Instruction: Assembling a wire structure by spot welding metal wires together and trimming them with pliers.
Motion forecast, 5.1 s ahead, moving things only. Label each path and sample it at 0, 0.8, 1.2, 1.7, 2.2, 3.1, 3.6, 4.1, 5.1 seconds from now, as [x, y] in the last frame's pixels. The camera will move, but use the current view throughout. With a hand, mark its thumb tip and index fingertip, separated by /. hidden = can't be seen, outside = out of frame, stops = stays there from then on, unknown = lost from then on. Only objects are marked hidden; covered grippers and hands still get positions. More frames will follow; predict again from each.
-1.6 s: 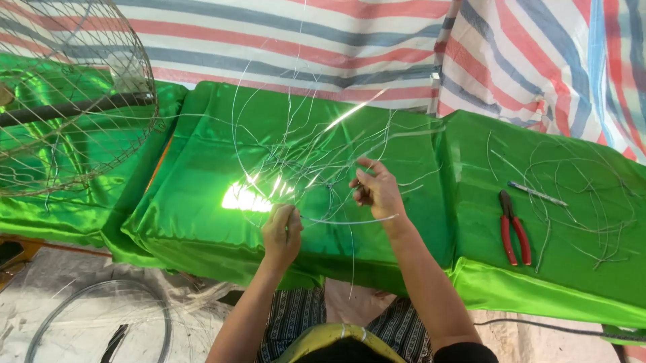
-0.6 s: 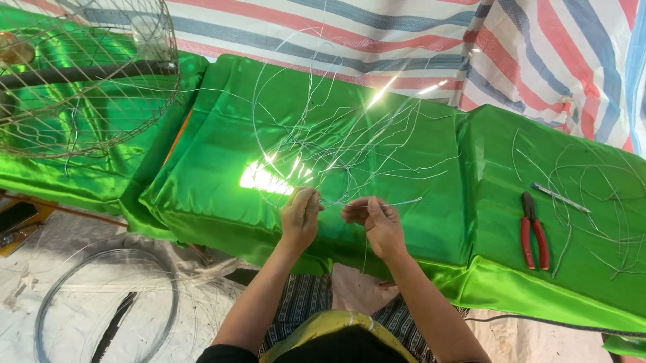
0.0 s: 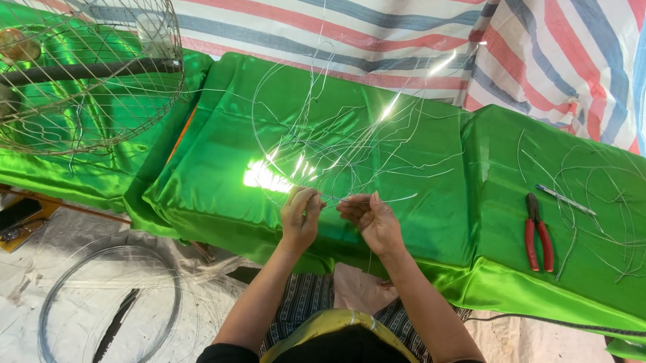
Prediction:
silver wire frame with loose strands: [331, 151] [329, 152] [329, 153] [330, 154] [332, 153] [325, 158] stops
left hand: [316, 197]/[320, 194] [321, 198]/[321, 201] [322, 196]/[322, 201] [327, 202]/[330, 201] [333, 201]/[333, 197] [319, 200]/[314, 198] [305, 204]/[305, 199] [310, 210]/[311, 188] [329, 203]/[327, 194]
right hand: [378, 194]/[351, 198] [378, 192]/[352, 200] [389, 188]/[364, 201] [400, 182]/[375, 197] [393, 171]/[369, 188] [338, 188]/[341, 183] [333, 186]/[329, 187] [333, 181]/[329, 175] [328, 187]/[327, 193]

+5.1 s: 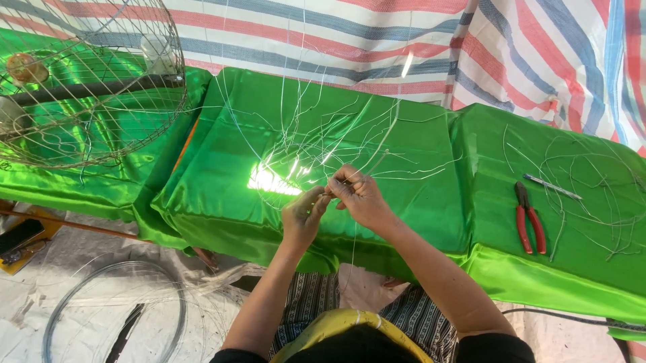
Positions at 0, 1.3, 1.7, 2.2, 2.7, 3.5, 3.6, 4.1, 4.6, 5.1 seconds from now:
left hand: [330, 197]/[328, 189] [325, 205]/[323, 201] [322, 207]/[323, 201] stops
right hand: [329, 179]/[328, 186] [343, 193]/[327, 188] [333, 188]/[321, 190] [329, 186]/[328, 189] [326, 186]/[338, 183] [351, 136]/[373, 88] [351, 141]/[369, 90] [381, 89]/[393, 80] [386, 109]/[396, 110] [406, 159]/[418, 168]

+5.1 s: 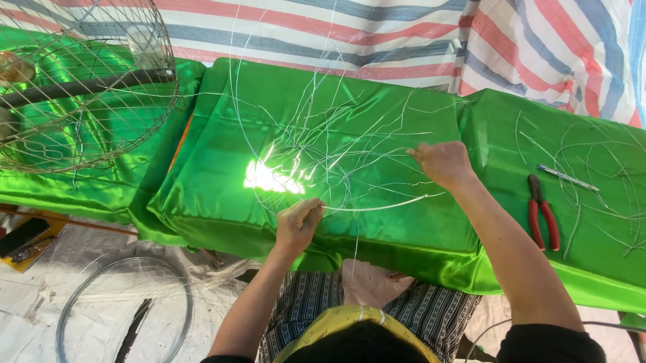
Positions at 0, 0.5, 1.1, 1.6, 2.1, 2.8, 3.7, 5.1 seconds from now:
right hand: [413, 153]/[425, 162] [430, 164]/[433, 136] [382, 173]/[374, 151] [392, 183]/[379, 172] [389, 186]/[370, 175] [390, 204]/[360, 187] [359, 251]/[345, 233] [324, 259]/[320, 261]

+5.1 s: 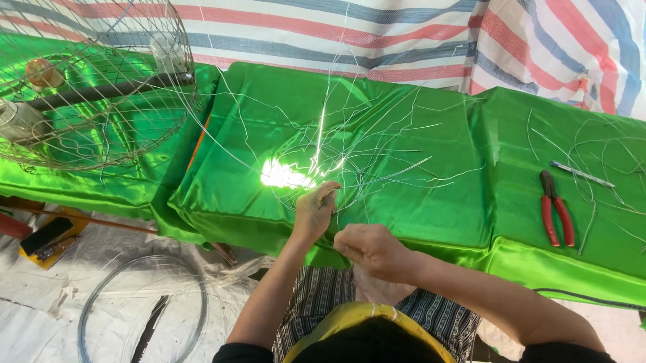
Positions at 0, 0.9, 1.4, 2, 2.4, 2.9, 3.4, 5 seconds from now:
left hand: [331, 193]/[339, 187] [334, 201]/[332, 209] [336, 200]/[340, 189] [334, 199]/[337, 190] [338, 193]/[337, 193] [334, 195]/[338, 195] [331, 196]/[336, 199] unknown
right hand: [338, 248]/[333, 250] [312, 150]/[312, 167] [296, 123]/[297, 140] [308, 97]/[304, 112] [327, 157]/[334, 148] [356, 192]/[349, 181] [357, 179]/[348, 191] [367, 182]/[355, 187]

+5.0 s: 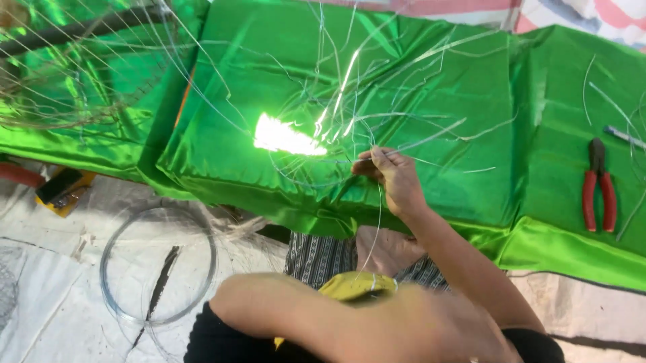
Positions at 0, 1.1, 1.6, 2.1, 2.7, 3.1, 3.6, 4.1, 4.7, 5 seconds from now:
silver wire frame with loose strands: [338, 126] [342, 116] [350, 124] [350, 123] [346, 125] [352, 127] [357, 124] [341, 126] [347, 125] [349, 132]
right hand: [375, 149]/[361, 155] [395, 149]/[380, 160] [399, 147]/[383, 158] [402, 143]/[378, 158] [374, 162]/[374, 161] [379, 162]/[369, 165] [378, 165]/[372, 174] [350, 174]/[342, 175] [363, 177]/[352, 177] [369, 178]/[359, 180]

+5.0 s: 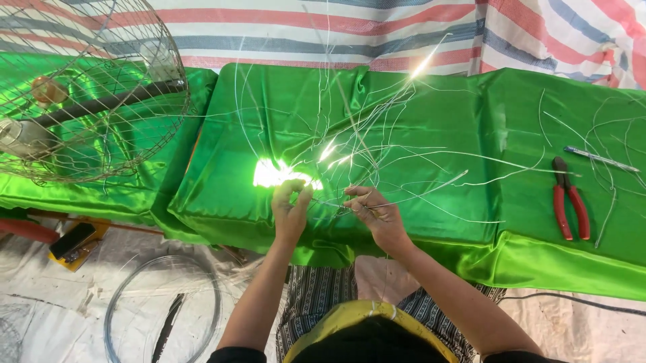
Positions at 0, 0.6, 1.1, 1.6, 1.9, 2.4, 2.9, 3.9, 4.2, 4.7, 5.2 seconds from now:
silver wire frame with loose strands: [335, 166] [331, 171] [335, 167] [333, 160] [330, 158] [337, 161] [346, 158] [340, 149] [345, 151] [344, 152] [338, 149]
left hand: [311, 184]/[308, 191] [312, 174]/[305, 167] [341, 174]/[328, 159] [321, 150]/[318, 160] [317, 148]/[316, 157] [338, 160]/[328, 148] [357, 149]/[356, 143] [350, 120]/[343, 119] [356, 126]/[353, 123] [360, 129]/[356, 127] [328, 114]/[330, 113]
right hand: [354, 204]/[346, 206] [348, 207]/[347, 211] [347, 209]/[342, 213] [349, 201]/[343, 205] [351, 198]/[348, 202] [355, 197]/[347, 193] [348, 198]/[340, 194] [341, 197]/[336, 193] [358, 207]/[355, 196] [380, 165]/[385, 141] [377, 169]/[396, 157]

